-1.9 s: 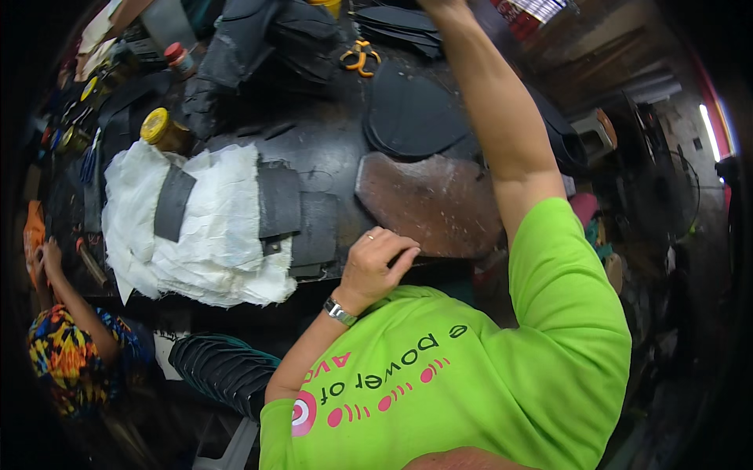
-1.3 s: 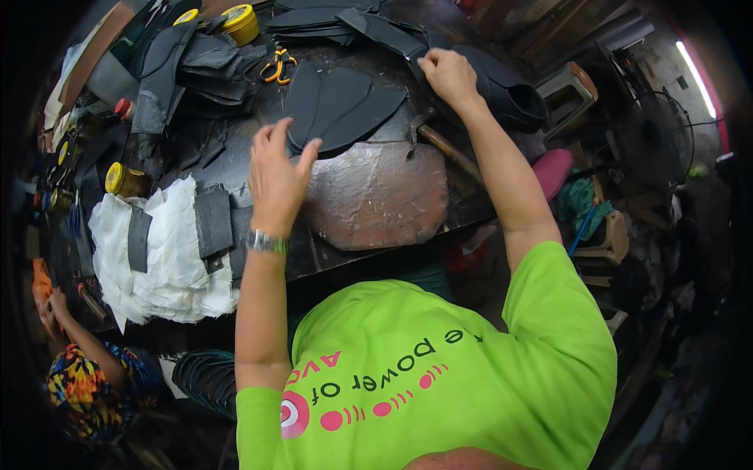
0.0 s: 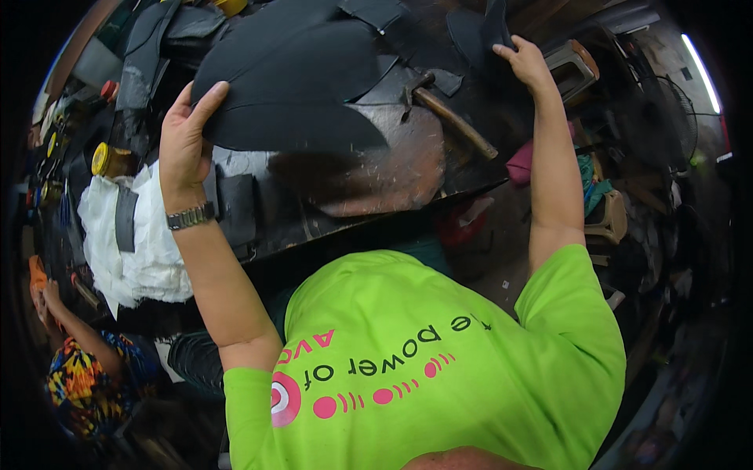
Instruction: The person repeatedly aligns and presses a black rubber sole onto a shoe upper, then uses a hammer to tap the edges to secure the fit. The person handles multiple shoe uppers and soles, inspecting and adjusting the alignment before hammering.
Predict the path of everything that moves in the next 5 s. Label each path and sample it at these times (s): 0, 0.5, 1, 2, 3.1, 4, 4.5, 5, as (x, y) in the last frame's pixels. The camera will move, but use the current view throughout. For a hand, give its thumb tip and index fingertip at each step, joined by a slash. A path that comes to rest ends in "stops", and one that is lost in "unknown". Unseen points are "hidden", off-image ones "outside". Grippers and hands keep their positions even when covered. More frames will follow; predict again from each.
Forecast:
black shoe upper heel section: (494, 23) (330, 124) (257, 183) (211, 183) (287, 142) (325, 131) (311, 129) (308, 129)
black shoe vamp with teal lining: hidden hidden (324, 147) (318, 151) (390, 98) (426, 130) (389, 190) (401, 198)
stack of black shoe vamps: (294, 82) (309, 89) stops
wooden-handled hammer: (451, 117) (451, 117) (425, 90) (452, 111) stops
left hand: (221, 88)/(222, 74) (362, 185)/(356, 161) (285, 221)/(278, 210) (268, 231)/(248, 206) (316, 167)/(252, 143) (347, 167)/(294, 127) (364, 200)/(378, 176) (371, 243)/(366, 180)
right hand: (490, 43)/(500, 42) (356, 128)/(344, 124) (431, 97)/(430, 75) (347, 118)/(350, 91) (390, 140)/(338, 121) (526, 99)/(513, 77) (433, 150)/(415, 138) (405, 171)/(397, 155)

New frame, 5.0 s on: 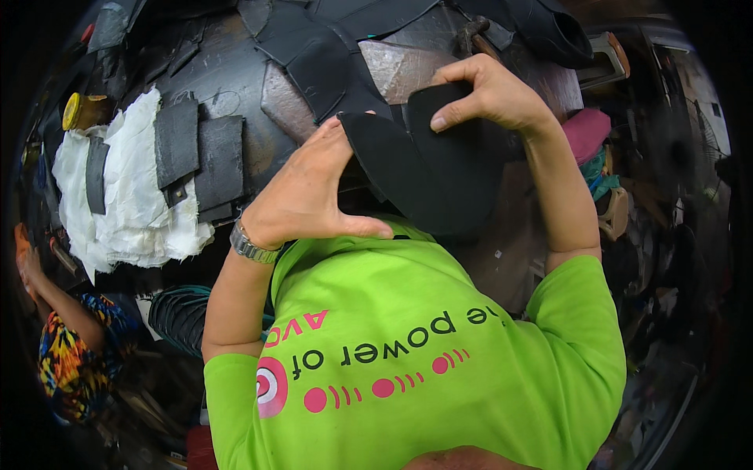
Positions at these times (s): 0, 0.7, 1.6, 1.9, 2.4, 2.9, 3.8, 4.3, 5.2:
left hand: (384, 212)/(387, 135) (388, 182)/(377, 157) (380, 172)/(367, 168) (379, 169)/(363, 168) (380, 166)/(369, 157) (381, 166)/(366, 159) (386, 176)/(377, 152) (385, 167)/(377, 157) unknown
right hand: (435, 131)/(426, 110) (435, 150)/(434, 133) (417, 142)/(423, 127) (414, 138)/(421, 121) (413, 137)/(419, 116) (419, 139)/(429, 124) (419, 143)/(422, 125) (418, 138)/(426, 118) (410, 125)/(432, 108)

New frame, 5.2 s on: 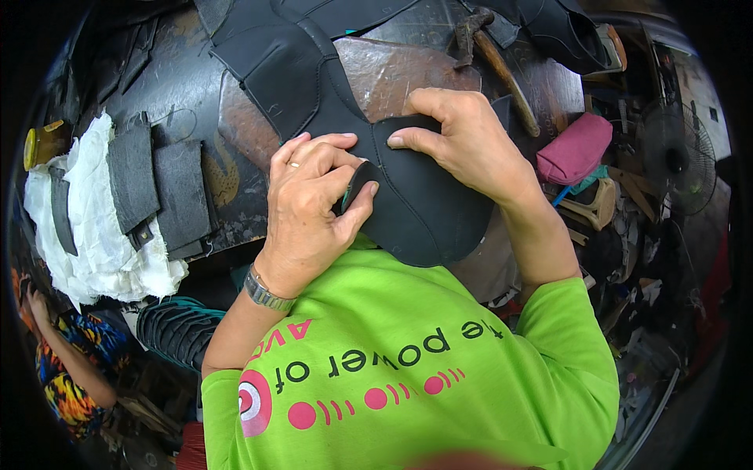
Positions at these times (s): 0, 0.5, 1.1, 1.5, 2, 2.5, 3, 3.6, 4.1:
black shoe upper heel section: (279, 70) (279, 66) (273, 70) (270, 71) (352, 66) (341, 77) (349, 86) (342, 85) (304, 59)
black shoe vamp with teal lining: (421, 197) (423, 197) (428, 190) (423, 194) (393, 219) (382, 235) (377, 238) (373, 239) (389, 199)
wooden-handled hammer: (500, 70) (500, 70) (500, 70) (500, 70) (500, 70) (500, 70) (500, 70) (500, 70) (487, 51)
right hand: (396, 139)/(423, 119) (397, 129)/(417, 116) (378, 125)/(407, 100) (389, 139)/(390, 99) (379, 217)/(416, 162) (380, 212)/(426, 166) (383, 222)/(427, 187) (374, 222)/(414, 179) (479, 74)/(492, 31)

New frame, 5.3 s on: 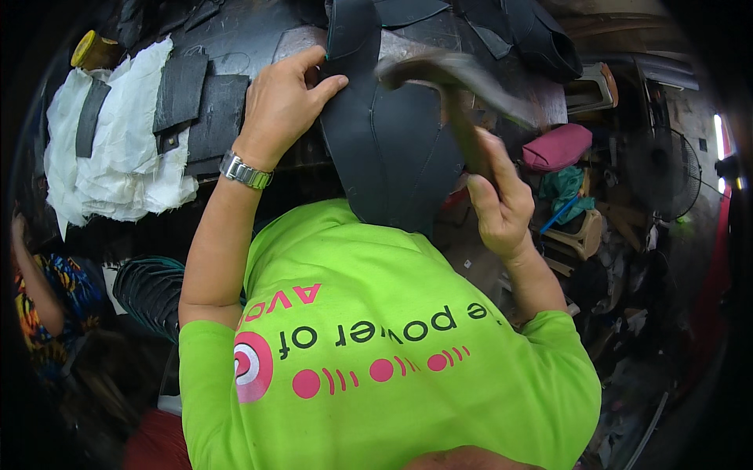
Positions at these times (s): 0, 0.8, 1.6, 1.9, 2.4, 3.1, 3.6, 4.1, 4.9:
black shoe upper heel section: (353, 35) (346, 36) (339, 26) (334, 17) (293, 61) (383, 15) (342, 29) (356, 20) (362, 29)
black shoe vamp with teal lining: (394, 159) (389, 165) (387, 156) (408, 160) (477, 220) (382, 171) (371, 175) (364, 175) (414, 136)
wooden-handled hammer: (461, 117) (417, 138) (361, 99) (511, 67) (506, 74) (500, 84) stops
left hand: (343, 76)/(317, 70) (333, 73)/(319, 43) (314, 50)/(306, 41) (400, 88)/(398, 40) (447, 218)/(412, 178) (349, 22)/(359, 69) (335, 26)/(298, 81) (368, 32)/(357, 49) (391, 58)/(374, 72)
right hand: (458, 177)/(468, 133) (430, 184)/(434, 138) (393, 139)/(382, 97) (508, 100)/(520, 79) outside (435, 50)/(499, 20) (465, 67)/(498, 42) (412, 190)/(410, 173) (403, 139)/(401, 118)

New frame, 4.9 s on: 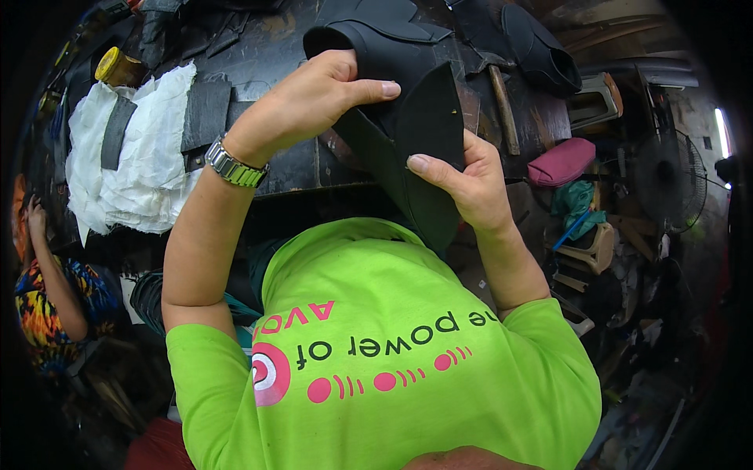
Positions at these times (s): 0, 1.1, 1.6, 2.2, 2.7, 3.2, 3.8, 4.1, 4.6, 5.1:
black shoe upper heel section: (371, 61) (369, 78) (374, 83) (373, 78) (372, 81) (381, 85) (387, 84) (387, 78) (386, 84) (378, 95)
black shoe vamp with teal lining: (421, 159) (412, 183) (415, 193) (413, 182) (408, 177) (420, 180) (422, 186) (425, 184) (426, 190) (414, 195)
left hand: (397, 88)/(383, 101) (374, 155)/(372, 119) (387, 159)/(342, 143) (396, 145)/(361, 144) (396, 149)/(379, 135) (379, 161)/(354, 128) (384, 167)/(357, 137) (388, 167)/(368, 140) (394, 187)/(383, 173) (381, 174)/(363, 160)
right hand: (411, 162)/(409, 143) (405, 158)/(423, 137) (420, 156)/(439, 152) (412, 138)/(437, 142) (420, 114)/(422, 122) (418, 116)/(399, 105) (416, 128)/(405, 136) (411, 125)/(407, 131) (416, 128)/(406, 129) (400, 154)/(389, 141)

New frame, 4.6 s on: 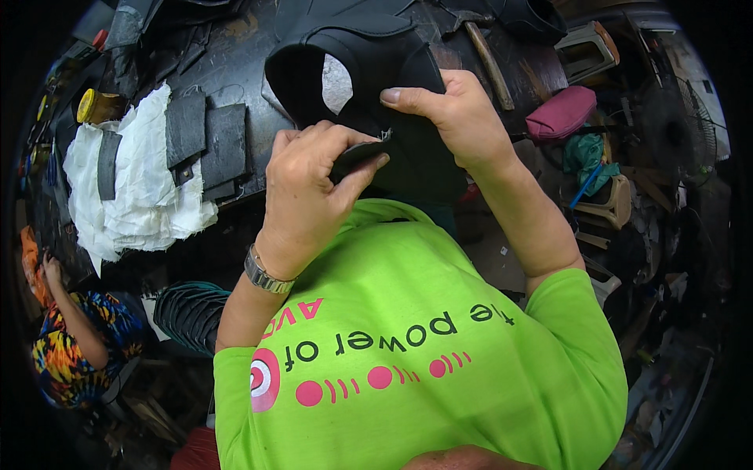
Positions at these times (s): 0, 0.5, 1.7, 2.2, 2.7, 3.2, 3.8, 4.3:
black shoe upper heel section: (347, 59) (346, 72) (338, 67) (343, 64) (336, 70) (348, 63) (351, 69) (361, 70)
black shoe vamp with teal lining: (412, 159) (403, 167) (395, 164) (393, 167) (393, 170) (394, 171) (401, 180) (401, 174)
left hand: (378, 162)/(364, 150) (366, 151)/(344, 140) (331, 132)/(324, 126) (345, 135)/(337, 128) (340, 137)/(324, 132) (346, 138)/(332, 128) (347, 139)/(325, 128) (362, 128)/(351, 126)
right hand: (387, 97)/(380, 100) (379, 127)/(367, 116) (369, 119)/(360, 105) (367, 114)/(359, 102) (370, 123)/(357, 110) (385, 122)/(366, 105) (383, 153)/(371, 110) (385, 145)/(377, 122)

